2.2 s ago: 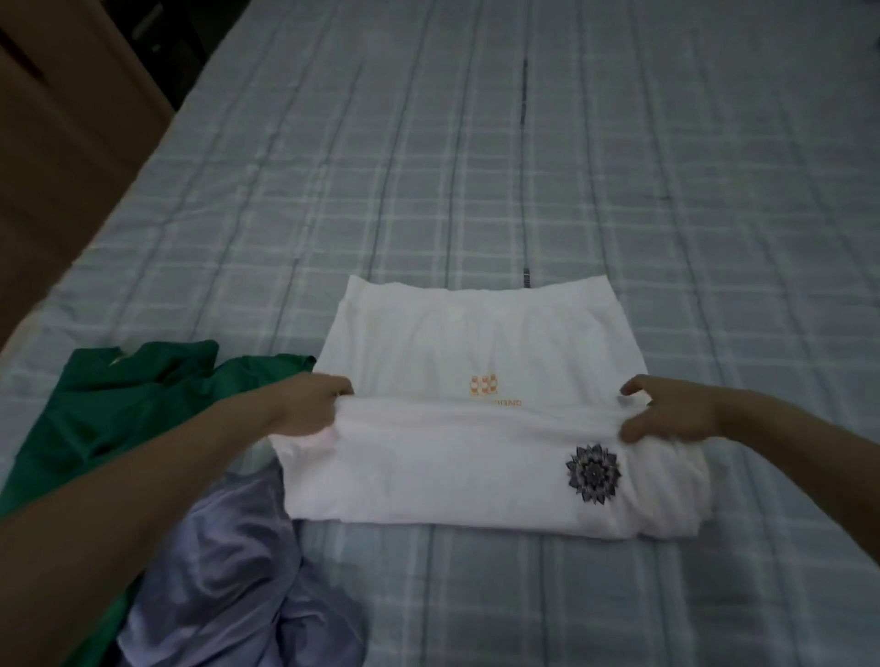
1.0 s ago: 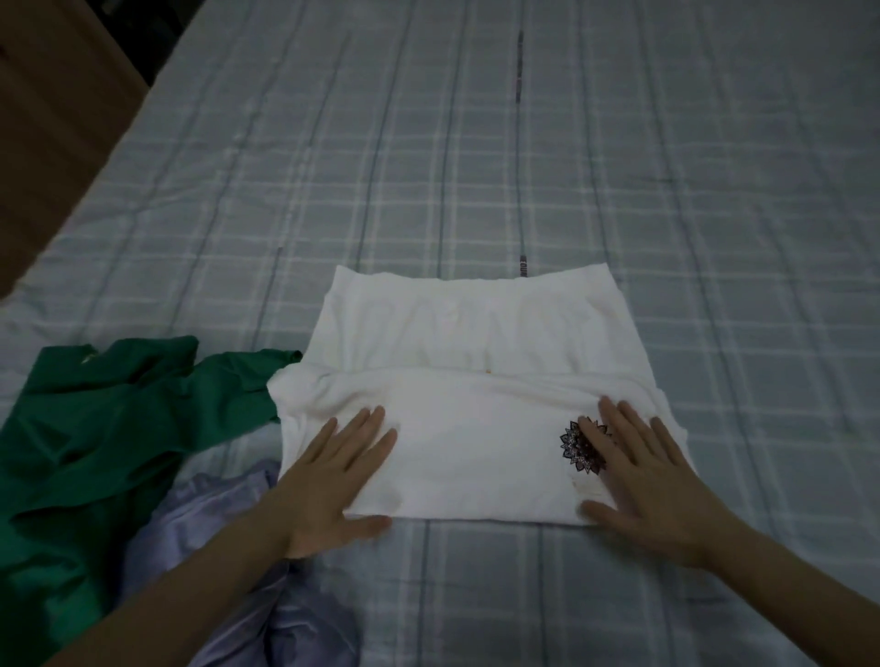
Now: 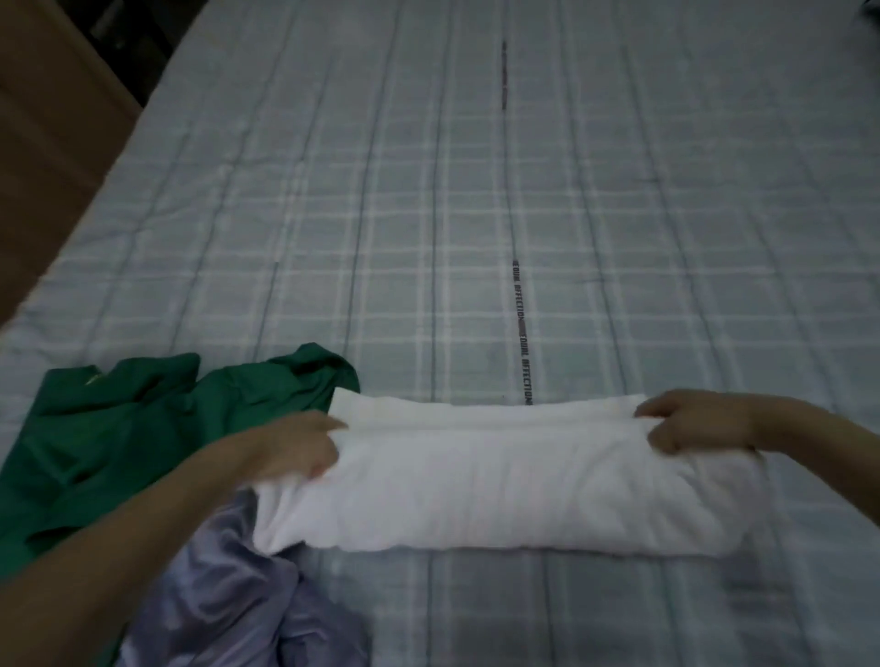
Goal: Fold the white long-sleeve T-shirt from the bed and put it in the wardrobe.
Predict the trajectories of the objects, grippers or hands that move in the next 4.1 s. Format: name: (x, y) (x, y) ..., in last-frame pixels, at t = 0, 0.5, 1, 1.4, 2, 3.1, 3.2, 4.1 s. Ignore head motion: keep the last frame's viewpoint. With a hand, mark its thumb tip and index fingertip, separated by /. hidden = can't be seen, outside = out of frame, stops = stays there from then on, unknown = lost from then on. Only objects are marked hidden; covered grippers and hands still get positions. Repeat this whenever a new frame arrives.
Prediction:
white long-sleeve T-shirt: (498, 479) (499, 460) (511, 462) (523, 460) (368, 464) (378, 443) (374, 442) (368, 463)
left hand: (325, 473)/(347, 456) (442, 457)/(451, 413) (500, 457)/(496, 418) (519, 462)/(508, 411) (254, 379)/(313, 417) (335, 516)/(363, 450) (338, 529)/(386, 472) (305, 467)/(351, 399)
right hand: (657, 452)/(634, 442) (618, 421)/(627, 403) (642, 398)/(647, 404) (628, 428)/(636, 408) (380, 384)/(367, 378) (443, 505)/(409, 461) (445, 526)/(425, 469) (460, 460)/(409, 371)

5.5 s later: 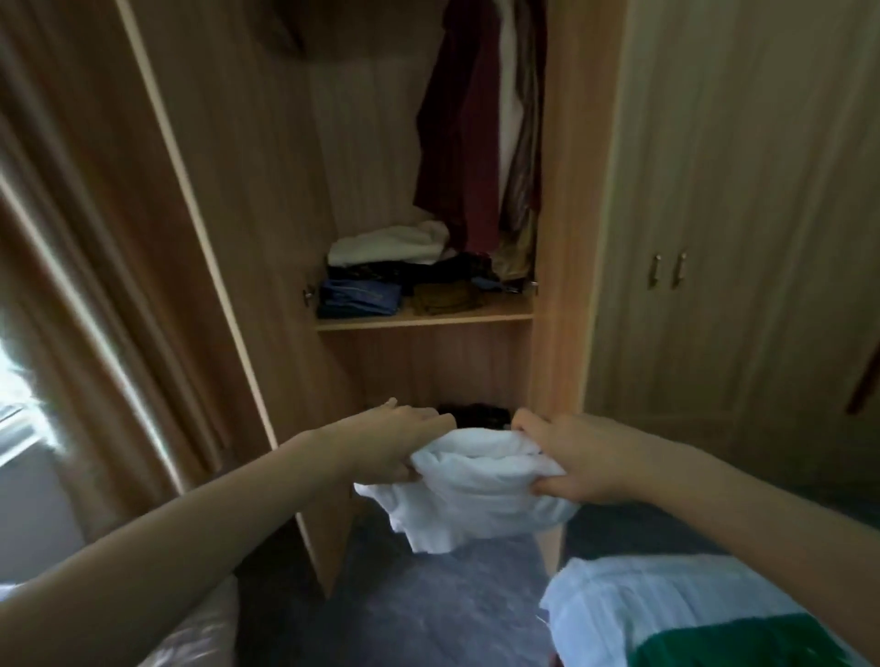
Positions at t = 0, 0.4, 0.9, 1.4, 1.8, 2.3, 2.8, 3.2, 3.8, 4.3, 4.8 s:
white long-sleeve T-shirt: (470, 488) (373, 453) (403, 355) (406, 313) (400, 294) (430, 259) (440, 287) (433, 289) stops
left hand: (427, 472)/(451, 436) (333, 444)/(357, 410) (377, 346)/(392, 327) (388, 303)/(398, 291) (386, 287)/(394, 277) (417, 274)/(426, 269) (434, 274)/(435, 282) (429, 282)/(428, 276) (429, 280)/(429, 276) (428, 276)/(424, 266) (438, 289)/(444, 276)
right hand: (528, 486)/(520, 444) (417, 432)/(418, 416) (436, 343)/(443, 328) (437, 302)/(435, 291) (421, 280)/(426, 275) (457, 272)/(451, 260) (445, 279)/(453, 271) (436, 283)/(450, 274) (434, 282)/(441, 273) (435, 275)/(443, 268) (452, 295)/(463, 282)

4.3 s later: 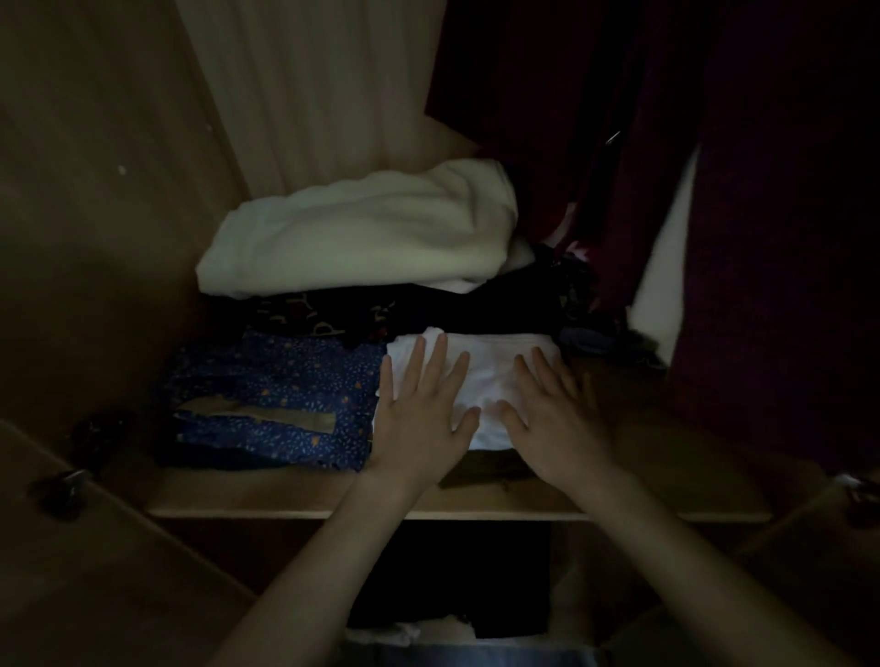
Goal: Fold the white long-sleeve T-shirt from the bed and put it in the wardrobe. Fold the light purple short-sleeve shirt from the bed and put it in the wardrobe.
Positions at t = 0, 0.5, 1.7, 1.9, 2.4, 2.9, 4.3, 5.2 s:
left hand: (478, 406)/(464, 350) (549, 638)/(566, 524) unknown
right hand: (499, 397)/(520, 352) (605, 649)/(648, 561) unknown

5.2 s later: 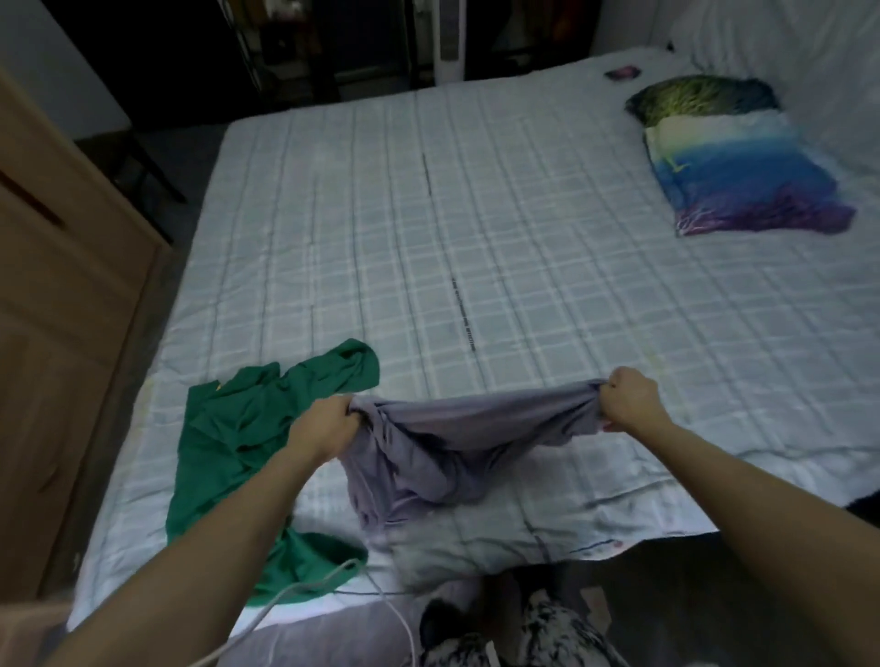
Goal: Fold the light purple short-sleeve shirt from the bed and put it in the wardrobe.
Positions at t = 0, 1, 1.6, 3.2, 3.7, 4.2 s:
light purple short-sleeve shirt: (447, 447) (589, 302) (539, 306) (554, 373) (570, 375) (572, 370)
left hand: (356, 411)/(366, 412) (487, 191)/(531, 191) (433, 244)/(425, 236) (467, 469)/(454, 471) (564, 323)/(564, 323) (558, 290)/(569, 259)
right hand: (610, 391)/(610, 399) (605, 261)/(619, 263) (695, 236)/(677, 231) (694, 377)/(690, 370) (682, 384)/(689, 384) (640, 379)/(646, 381)

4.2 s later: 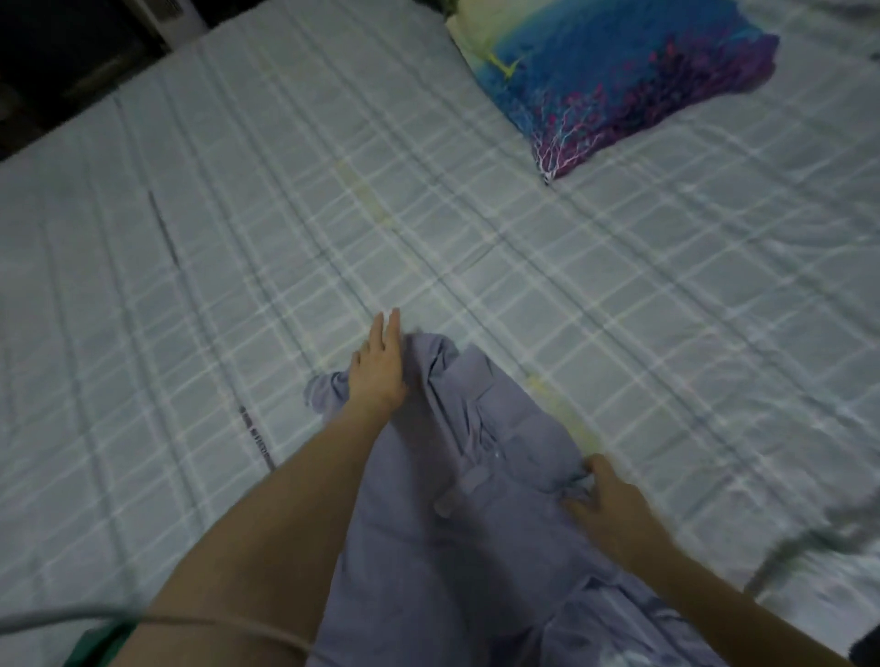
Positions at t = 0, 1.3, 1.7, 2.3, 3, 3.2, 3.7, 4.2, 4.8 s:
light purple short-sleeve shirt: (461, 523) (194, 444) (203, 479) (242, 411) (291, 457) (291, 473) (282, 489) (295, 498) (332, 506)
left hand: (395, 375)/(390, 315) outside outside (53, 370)/(71, 372) outside/(228, 627) (247, 645)/(246, 630) outside outside outside
right hand: (570, 489)/(580, 492) (285, 194)/(285, 197) (301, 256)/(324, 281) (261, 207)/(294, 222) (379, 563)/(376, 544) outside/(412, 611) (457, 542)/(451, 548) (581, 513)/(549, 484) (656, 526)/(606, 520)

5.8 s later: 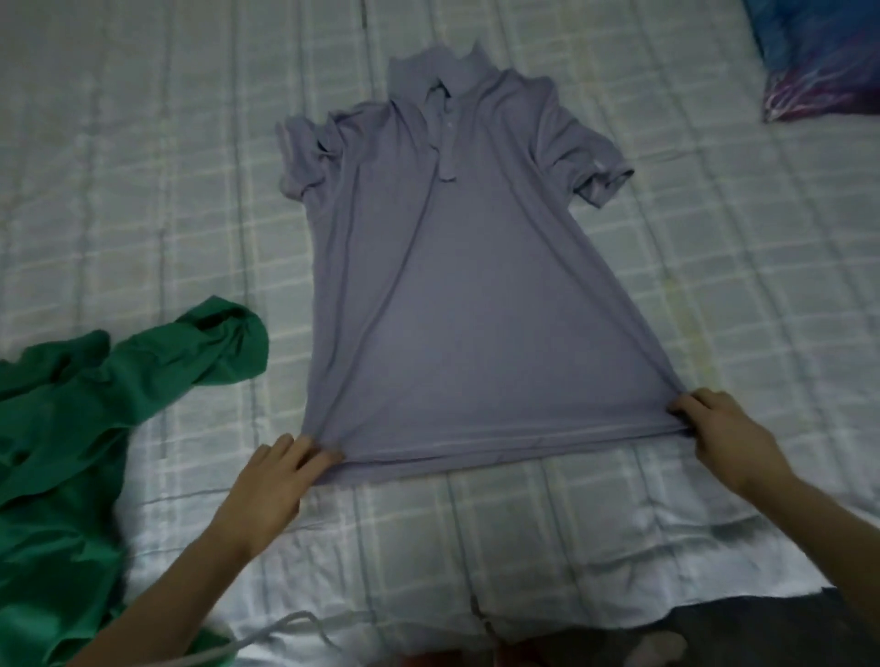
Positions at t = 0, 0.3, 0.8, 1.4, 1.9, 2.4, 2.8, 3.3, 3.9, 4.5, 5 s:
light purple short-sleeve shirt: (467, 289) (464, 309) (497, 305) (501, 254) (496, 247) (494, 249) (468, 282) (436, 255) (438, 241) (442, 241) (466, 237)
left hand: (273, 502)/(332, 456) (290, 547)/(331, 519) (474, 313)/(489, 292) (545, 218)/(543, 165) (586, 196)/(580, 152) (590, 181)/(588, 142) (309, 213)/(299, 210) (266, 173)/(263, 171) (281, 161)/(271, 167) (257, 141)/(232, 126) (320, 125)/(336, 116)
right hand: (713, 445)/(679, 415) (691, 459)/(676, 452) (599, 357)/(594, 334) (648, 144)/(652, 135) (631, 134)/(637, 149) (674, 112)/(679, 102) (574, 194)/(590, 175) (326, 183)/(324, 141) (387, 124)/(401, 117) (240, 197)/(266, 180) (377, 162)/(383, 173)

